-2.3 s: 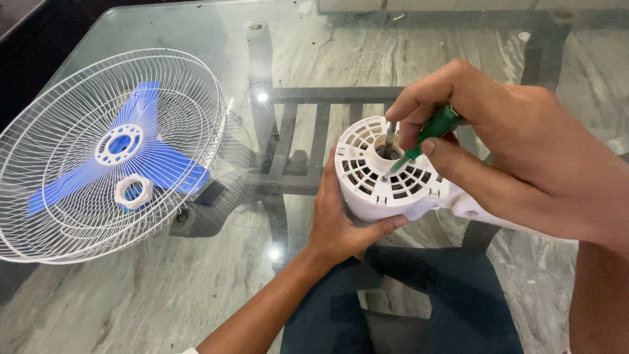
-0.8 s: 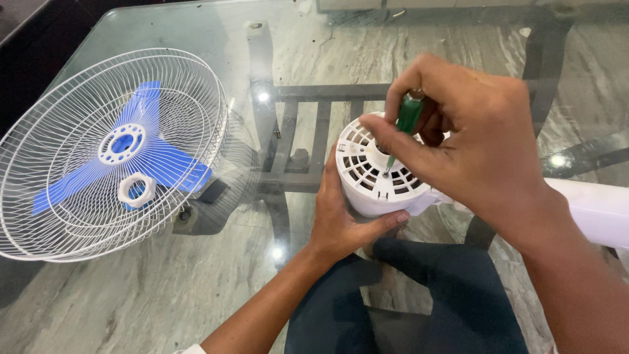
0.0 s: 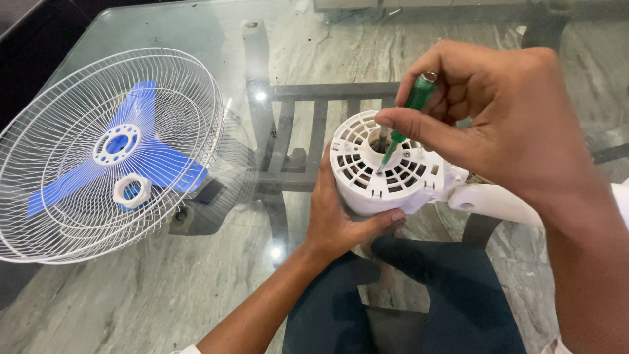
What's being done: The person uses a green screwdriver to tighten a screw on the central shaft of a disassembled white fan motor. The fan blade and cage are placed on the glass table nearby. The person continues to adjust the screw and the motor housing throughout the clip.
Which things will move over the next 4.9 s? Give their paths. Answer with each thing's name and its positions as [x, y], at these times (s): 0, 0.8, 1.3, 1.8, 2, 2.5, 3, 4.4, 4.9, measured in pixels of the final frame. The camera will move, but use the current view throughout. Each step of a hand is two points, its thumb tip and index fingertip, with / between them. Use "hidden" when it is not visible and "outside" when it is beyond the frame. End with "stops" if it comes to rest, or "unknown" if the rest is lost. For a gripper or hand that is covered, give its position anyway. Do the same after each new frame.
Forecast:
green screwdriver: [411, 110] [398, 139] [380, 123] [377, 135] [389, 132] [397, 119] [412, 117] [390, 142] [397, 133]
right hand: [400, 123]/[409, 105] [384, 119]/[394, 114] [344, 138]/[366, 120] [367, 121]/[342, 91] [384, 127]/[368, 90] [366, 132]/[381, 108] [383, 135]/[388, 101] [376, 130]/[377, 114] [395, 111]/[392, 99]

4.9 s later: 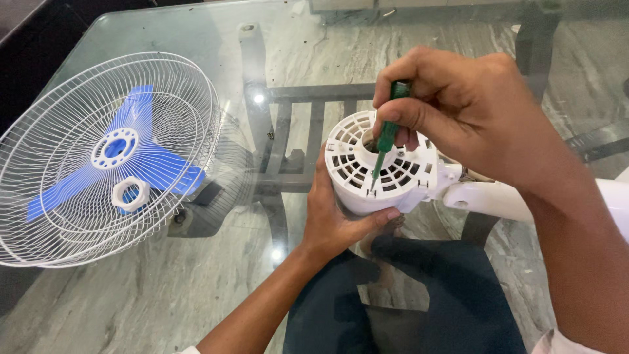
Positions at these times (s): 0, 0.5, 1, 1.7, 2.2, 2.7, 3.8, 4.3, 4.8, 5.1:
green screwdriver: [388, 133] [394, 125] [400, 124] [393, 131] [386, 115] [389, 109] [394, 124] [445, 83] [426, 103] [435, 102]
right hand: [385, 111]/[383, 98] [392, 107]/[387, 94] [402, 106]/[395, 93] [396, 115]/[390, 100] [365, 131]/[378, 114] [359, 115]/[375, 107] [392, 101]/[386, 104] [471, 55]/[447, 56] [450, 72]/[432, 96] [466, 62]/[449, 90]

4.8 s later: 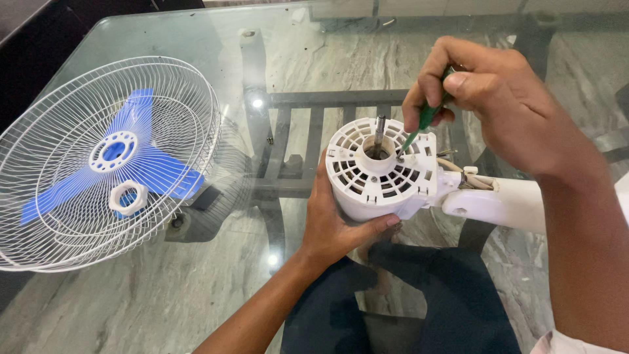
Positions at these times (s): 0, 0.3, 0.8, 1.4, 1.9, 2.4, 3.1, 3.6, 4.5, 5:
green screwdriver: [428, 113] [436, 112] [429, 118] [430, 116] [427, 119] [425, 120] [424, 105] [415, 122] [410, 111] [421, 97]
right hand: [452, 82]/[434, 106] [467, 73]/[451, 100] [452, 85]/[431, 110] [454, 79]/[438, 105] [450, 87]/[439, 114] [443, 85]/[429, 109] [402, 88]/[411, 99] [387, 101]/[383, 82] [383, 116]/[406, 107] [388, 93]/[395, 69]

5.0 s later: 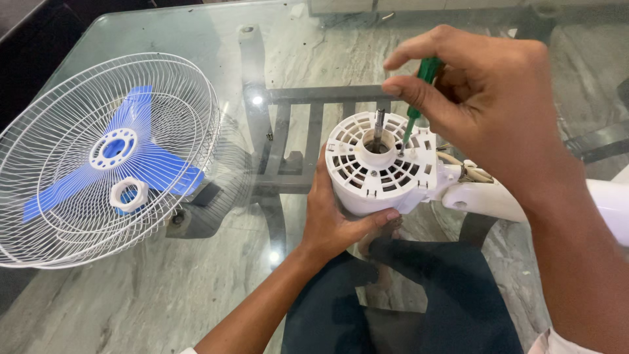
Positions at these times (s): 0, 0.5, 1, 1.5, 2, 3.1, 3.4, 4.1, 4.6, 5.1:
green screwdriver: [420, 88] [407, 109] [409, 104] [416, 100] [424, 99] [415, 102] [407, 101] [418, 92] [437, 107] [422, 103]
left hand: [395, 216]/[335, 136] [396, 214]/[335, 136] [395, 216]/[339, 138] [393, 216]/[336, 138] [395, 217]/[338, 138] [396, 216]/[340, 140] [393, 214]/[339, 141] [392, 215]/[341, 141] [389, 210]/[336, 135] [374, 205]/[348, 139]
right hand: [387, 84]/[393, 60] [395, 108]/[403, 87] [394, 103]/[415, 88] [400, 85]/[421, 75] [420, 79]/[418, 71] [402, 89]/[403, 82] [388, 88]/[394, 82] [393, 59]/[410, 69] [404, 120]/[407, 98] [402, 112]/[412, 91]

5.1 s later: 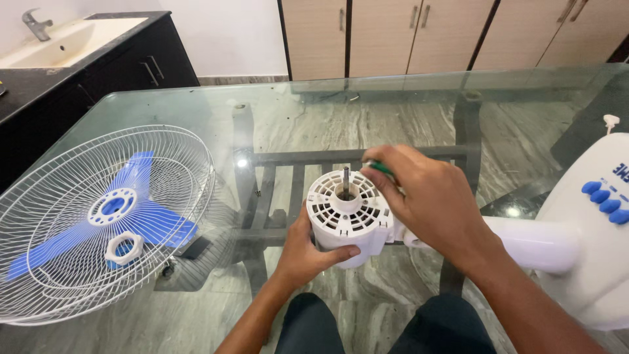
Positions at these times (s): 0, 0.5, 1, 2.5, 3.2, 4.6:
green screwdriver: [381, 170] [452, 224] [428, 220] [424, 200] [419, 194] [393, 186]
left hand: [357, 250]/[332, 199] [360, 262]/[340, 196] [368, 257]/[337, 203] [324, 234]/[312, 214] [261, 209]/[259, 198] [304, 206]/[319, 215]
right hand: [368, 176]/[374, 162] [435, 224]/[454, 220] [406, 213]/[429, 215] [419, 214]/[409, 202] [414, 208]/[402, 196] [390, 201]/[380, 184]

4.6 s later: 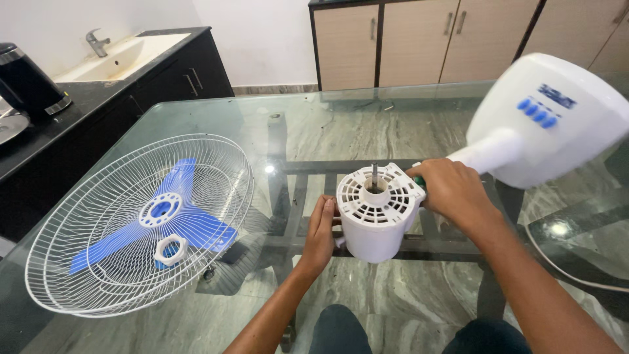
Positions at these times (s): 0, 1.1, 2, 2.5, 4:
green screwdriver: [420, 182] [442, 175] [432, 180] [436, 178] [443, 173]
left hand: [329, 200]/[344, 209] [365, 207]/[374, 195] [357, 210]/[366, 201] [366, 214]/[375, 206] [365, 220]/[377, 211]
right hand: [416, 197]/[406, 180] [399, 180]/[401, 169] [419, 194]/[409, 184] [422, 190]/[411, 180] [416, 180]/[415, 173]

